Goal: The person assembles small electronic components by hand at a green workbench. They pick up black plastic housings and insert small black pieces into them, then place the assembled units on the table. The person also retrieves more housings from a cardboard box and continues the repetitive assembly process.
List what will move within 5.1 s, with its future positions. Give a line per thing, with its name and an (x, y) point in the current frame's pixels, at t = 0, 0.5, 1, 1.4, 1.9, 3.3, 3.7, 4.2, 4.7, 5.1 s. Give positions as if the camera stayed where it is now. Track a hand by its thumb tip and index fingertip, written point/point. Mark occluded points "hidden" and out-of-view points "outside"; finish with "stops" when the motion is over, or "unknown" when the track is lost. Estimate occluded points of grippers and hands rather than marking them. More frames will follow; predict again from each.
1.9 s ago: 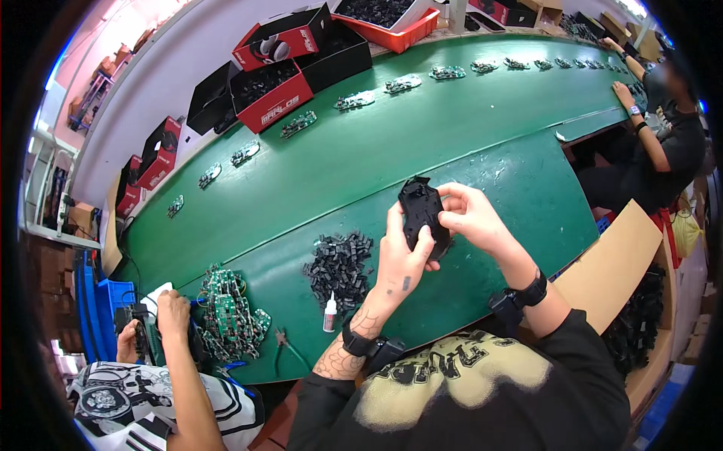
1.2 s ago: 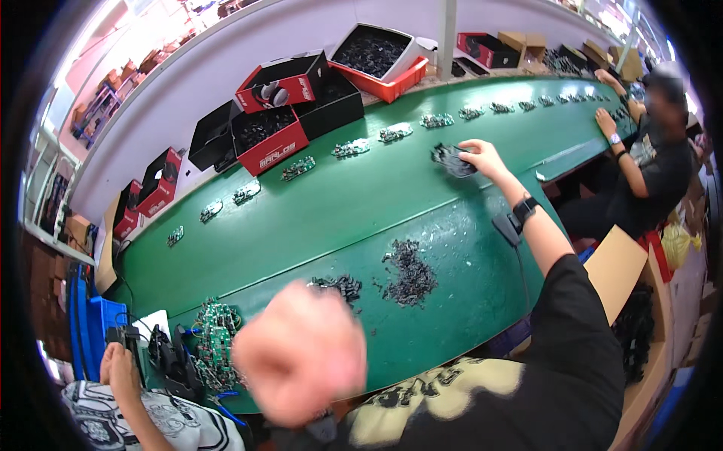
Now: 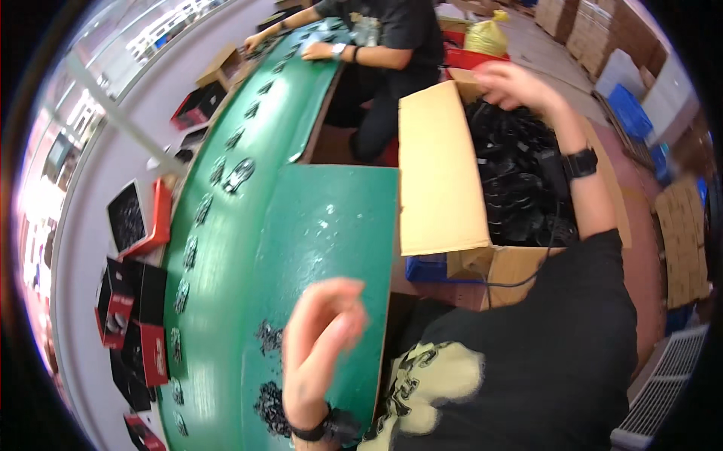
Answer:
black plastic mouse housing: hidden hidden hidden hidden hidden (307, 426) outside (275, 434) (281, 424) (284, 450)
stack of black mouse housings: hidden hidden hidden (517, 182) (388, 184) (316, 276) stops
left hand: (347, 315)/(352, 290) (499, 238)/(499, 173) (489, 217)/(498, 173) (505, 205)/(510, 171) (393, 255)/(399, 210) (317, 422)/(306, 406) outside/(285, 445) (278, 426)/(264, 416) (285, 415)/(271, 407) (286, 449)/(270, 444)
right hand: (475, 78)/(474, 75) (529, 211)/(522, 155) (513, 199)/(497, 151) (523, 191)/(514, 164) (419, 208)/(391, 185) (273, 373)/(263, 372) (276, 348)/(272, 344) (309, 407)/(298, 408) (310, 402)/(302, 402) (315, 397)/(305, 400)

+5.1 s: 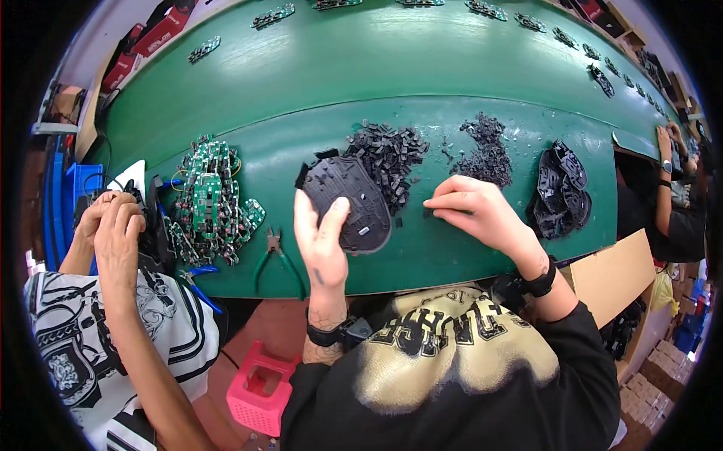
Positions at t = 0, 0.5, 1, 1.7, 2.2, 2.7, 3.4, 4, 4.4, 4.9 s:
black plastic mouse housing: (348, 201) (365, 209) (437, 191) (494, 167) (580, 82) (577, 77) (594, 84) stops
small white glue bottle: (349, 222) (349, 222) (349, 222) (349, 222) (348, 218) (348, 220) (231, 179) stops
small black plastic piece: (427, 210) (434, 198) (456, 183) hidden hidden hidden hidden hidden hidden hidden
left hand: (343, 199)/(334, 170) (364, 216)/(339, 182) (445, 209)/(412, 163) (497, 178)/(475, 131) (364, 207)/(350, 182) (349, 236)/(334, 221) (250, 175)/(224, 165) (236, 181)/(214, 178) (231, 182)/(223, 183) (349, 217)/(342, 204)
right hand: (440, 217)/(431, 204) (443, 204)/(440, 195) (466, 190)/(468, 183) (510, 163)/(501, 141) (586, 76)/(582, 69) (582, 70)/(582, 69) (568, 164)/(573, 142) (584, 165)/(582, 154) (584, 171)/(580, 162) (507, 227)/(503, 211)

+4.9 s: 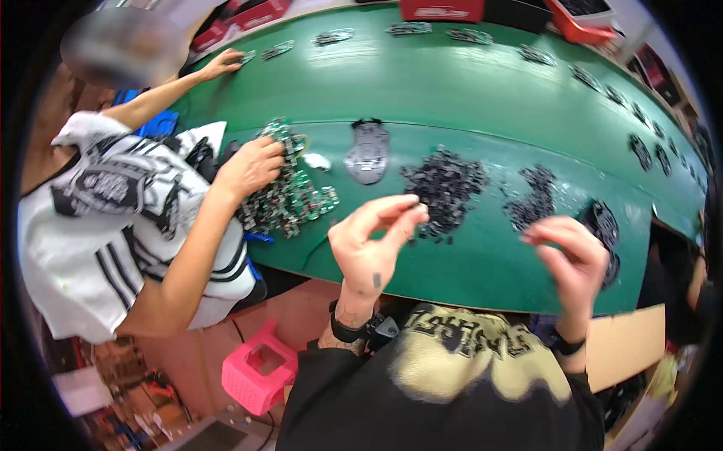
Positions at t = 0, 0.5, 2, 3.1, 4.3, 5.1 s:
black plastic mouse housing: hidden hidden hidden (608, 210) (622, 215) (576, 189)
black plastic mouse housing: hidden hidden hidden (602, 233) (595, 230) (532, 230)
left hand: (411, 209)/(409, 197) (485, 224)/(492, 204) (494, 221)/(499, 209) (605, 199)/(593, 179) (598, 214)/(596, 204) (547, 244)/(552, 207)
right hand: (539, 248)/(537, 232) (499, 231)/(505, 212) (512, 217)/(521, 211) (622, 260)/(624, 256) (628, 234)/(632, 230) (596, 211)/(600, 203)

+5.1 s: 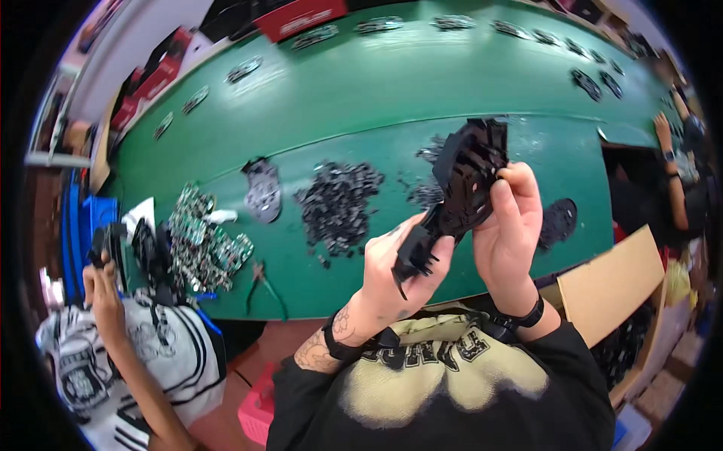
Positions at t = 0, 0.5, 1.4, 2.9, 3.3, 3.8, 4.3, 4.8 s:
black plastic mouse housing: (470, 171) (487, 220) (401, 196) (544, 170) (460, 202) (418, 231) (399, 232) (372, 227)
black plastic mouse housing: (427, 239) (287, 275) (384, 348) hidden (528, 169) stops
left hand: (453, 246)/(444, 204) (320, 272)/(322, 243) (401, 333)/(413, 299) (518, 174)/(504, 156) (466, 213)/(456, 183) (423, 248)/(418, 219) (398, 239)/(393, 210) (366, 234)/(368, 204)
right hand: (505, 190)/(509, 178) (471, 209)/(452, 193) (400, 205)/(384, 219) (565, 179)/(569, 170) (484, 204)/(489, 179) (441, 236)/(440, 225) (430, 233)/(418, 208) (470, 151)/(472, 144)

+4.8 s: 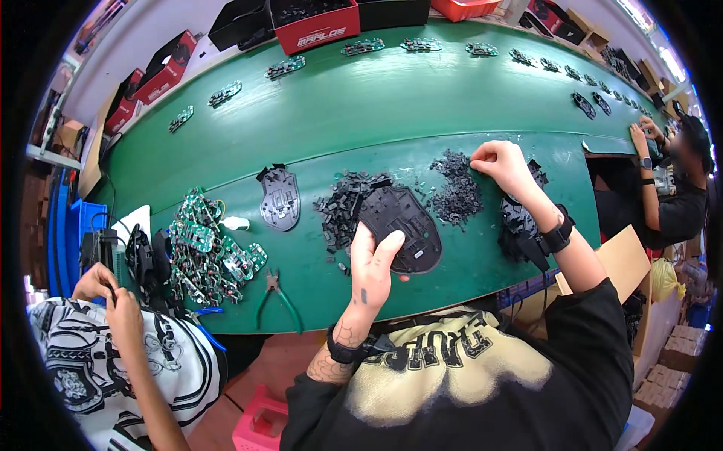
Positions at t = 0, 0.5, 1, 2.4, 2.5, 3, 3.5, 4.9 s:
black plastic mouse housing: (401, 228) (407, 228) (406, 220) (448, 212) (449, 212) (459, 216) (469, 211) (564, 99)
small black plastic piece: hidden (460, 164) (479, 194) (474, 229) (477, 229) (484, 232) hidden hidden
left hand: (397, 234)/(396, 208) (399, 226)/(405, 205) (402, 220)/(403, 196) (449, 214)/(445, 186) (451, 215)/(447, 187) (460, 219)/(455, 189) (470, 214)/(465, 185) (387, 289)/(389, 285)
right hand: (475, 165)/(475, 159) (464, 168)/(465, 163) (485, 195)/(490, 185) (485, 235)/(482, 227) (486, 235)/(483, 228) (492, 239)/(492, 232) (500, 224)/(497, 201) (582, 102)/(580, 106)

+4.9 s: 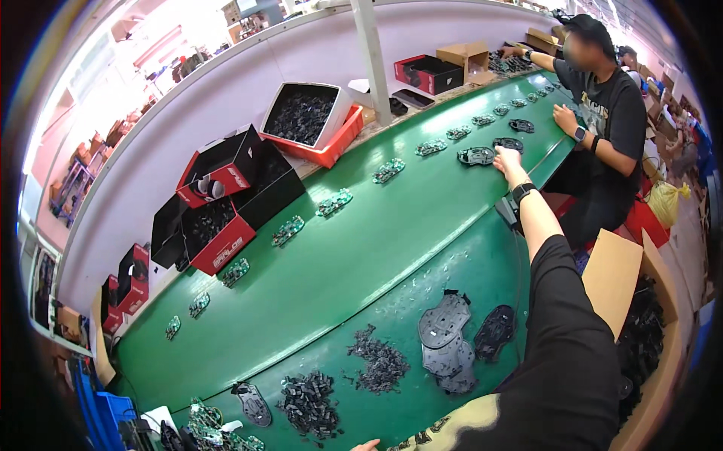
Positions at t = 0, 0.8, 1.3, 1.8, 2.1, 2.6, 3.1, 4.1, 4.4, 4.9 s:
black plastic mouse housing: (477, 156) (487, 145) stops
black plastic mouse housing: (444, 319) (436, 315) (358, 419) (314, 440) (315, 437) (320, 432) (322, 435) (315, 432) (339, 415) (403, 310)
small black plastic piece: hidden hidden hidden (387, 341) (360, 388) (348, 432) (346, 433) (343, 417) (352, 401) hidden
left hand: (373, 435)/(375, 430) (370, 430)/(378, 422) (359, 422)/(354, 401) (314, 444)/(308, 426) (316, 440)/(303, 423) (326, 434)/(309, 415) (327, 436)/(311, 421) (322, 438)/(302, 424) (354, 417)/(328, 402) (352, 422)/(344, 404)
right hand: (494, 146)/(495, 150) (450, 289)/(447, 276) (392, 336)/(388, 330) (392, 341)/(391, 336) (375, 388)/(364, 383) (359, 432)/(348, 431) (354, 433)/(347, 429) (351, 420)/(345, 414) (357, 404)/(358, 399) (410, 291)/(401, 285)

